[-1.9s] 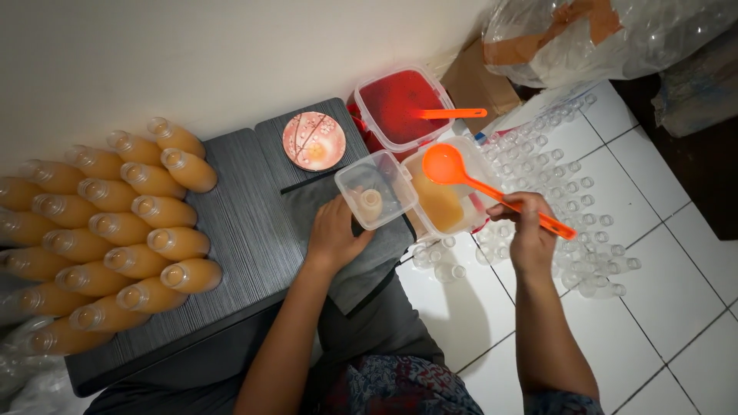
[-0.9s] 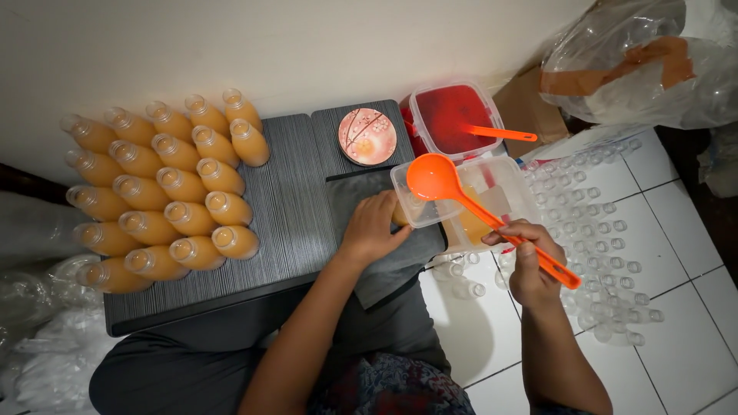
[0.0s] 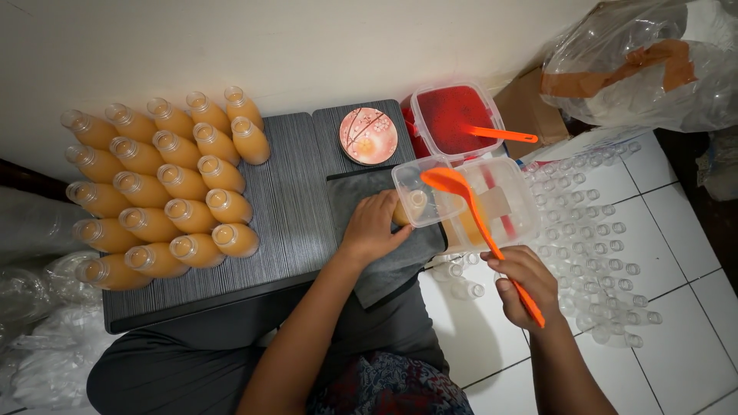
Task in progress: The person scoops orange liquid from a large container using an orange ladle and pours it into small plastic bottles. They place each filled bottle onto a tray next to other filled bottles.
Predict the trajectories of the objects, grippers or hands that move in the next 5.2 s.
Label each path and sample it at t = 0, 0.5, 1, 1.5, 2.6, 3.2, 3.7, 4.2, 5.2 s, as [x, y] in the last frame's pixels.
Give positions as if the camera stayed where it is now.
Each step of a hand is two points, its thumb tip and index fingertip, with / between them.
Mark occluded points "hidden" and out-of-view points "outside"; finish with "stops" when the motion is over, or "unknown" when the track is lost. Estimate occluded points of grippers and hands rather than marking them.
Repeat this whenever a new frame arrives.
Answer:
orange plastic ladle: [481, 226] [534, 206] [497, 208] [474, 203] [535, 210] [546, 209] [515, 216] [507, 221] [496, 222]
left hand: [409, 229]/[401, 199] [409, 231]/[398, 205] [415, 240]/[402, 213] [408, 238]/[405, 199] [430, 230]/[417, 204] [421, 233]/[414, 202] [423, 230]/[417, 196] stops
right hand: [500, 279]/[486, 263] [547, 254]/[535, 239] [501, 212]/[501, 214] [479, 205]/[472, 201] [578, 221]/[549, 221] [625, 232]/[574, 227] [565, 248]/[535, 240] [542, 257]/[520, 248] [514, 274]/[499, 260]

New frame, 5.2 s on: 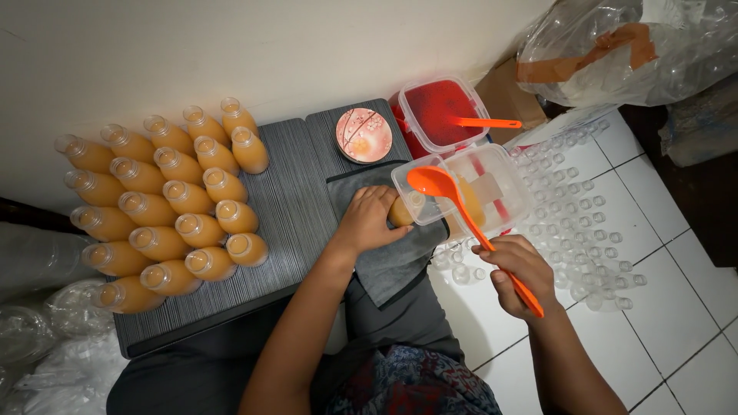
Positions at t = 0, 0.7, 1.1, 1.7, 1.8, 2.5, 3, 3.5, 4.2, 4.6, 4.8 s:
orange plastic ladle: [472, 222] [507, 191] [466, 181] [457, 184] [462, 187] [487, 189] [525, 186] [505, 194] [472, 217] [472, 227] [465, 234]
right hand: [493, 270]/[479, 257] [517, 209]/[509, 207] [468, 184]/[466, 182] [456, 183]/[449, 190] [462, 182]/[454, 190] [514, 187]/[497, 191] [580, 193]/[545, 195] [563, 207]/[526, 209] [499, 256]/[481, 243] [484, 277]/[474, 258] [475, 282]/[467, 267]

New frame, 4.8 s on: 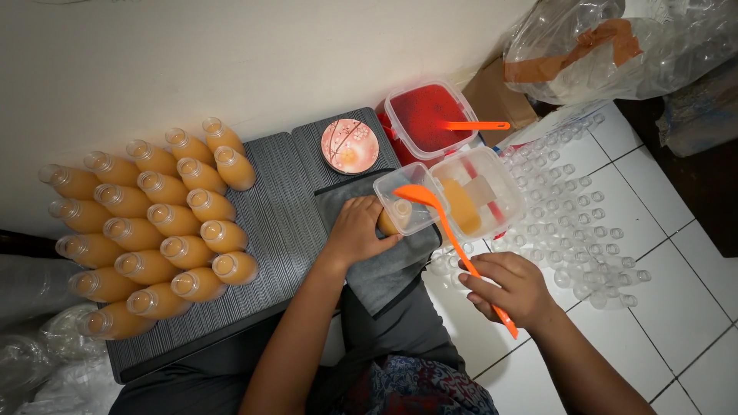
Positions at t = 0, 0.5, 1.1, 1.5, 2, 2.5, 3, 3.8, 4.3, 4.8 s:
orange plastic ladle: [457, 246] [506, 199] [453, 193] [449, 190] [460, 193] [484, 197] [521, 193] [470, 215] [463, 238] [490, 216]
right hand: [469, 295]/[460, 279] [511, 237]/[506, 226] [444, 195]/[445, 194] [436, 193]/[432, 196] [467, 190]/[459, 194] [518, 199]/[499, 199] [579, 206]/[544, 202] [506, 250]/[486, 238] [484, 284]/[470, 273] [506, 274]/[496, 260]

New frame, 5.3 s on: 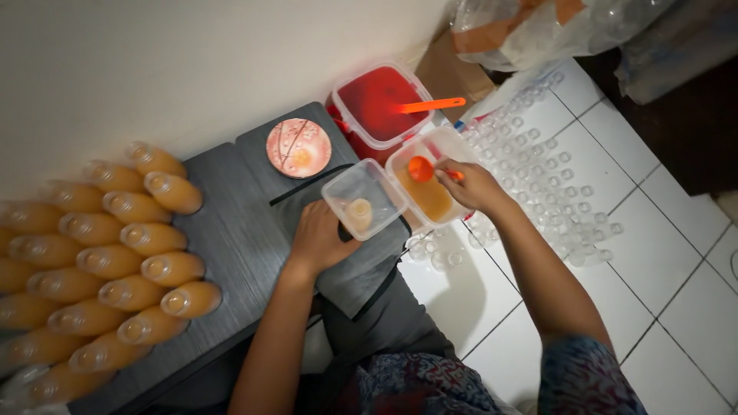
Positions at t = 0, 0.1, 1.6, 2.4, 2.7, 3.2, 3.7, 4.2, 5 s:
orange plastic ladle: [434, 172] [430, 167] [431, 165] [427, 166] [413, 189] [400, 207] [397, 216] [397, 227] [415, 166]
left hand: [368, 241]/[351, 210] [366, 243]/[349, 211] [347, 232]/[324, 199] [349, 230]/[326, 201] [347, 238]/[327, 206] [349, 240]/[329, 207] [350, 240]/[331, 205] [351, 239]/[331, 206] [356, 243]/[334, 208]
right hand: [437, 173]/[437, 171] [434, 166]/[434, 166] [462, 157]/[446, 163] [485, 155]/[458, 165] [469, 187]/[438, 191] [451, 226]/[426, 219] [435, 245]/[416, 232] [429, 270]/[417, 256] [418, 167]/[419, 167]

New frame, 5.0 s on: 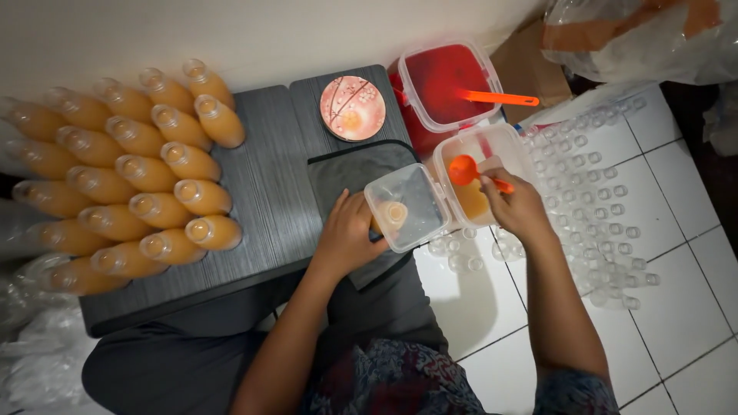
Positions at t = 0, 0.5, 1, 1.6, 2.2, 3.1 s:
orange plastic ladle: [479, 176] [464, 172] [483, 175] [522, 180] [518, 168] [469, 210]
left hand: [396, 241]/[381, 199] [396, 237]/[380, 195] [398, 232]/[380, 194] [392, 227]/[377, 191] [404, 213]/[392, 182] [403, 215]/[391, 178]
right hand: [482, 178]/[481, 178] [448, 170]/[445, 173] [499, 168]/[485, 174] [571, 183]/[543, 182] [596, 185]/[556, 179] [500, 253]/[482, 233]

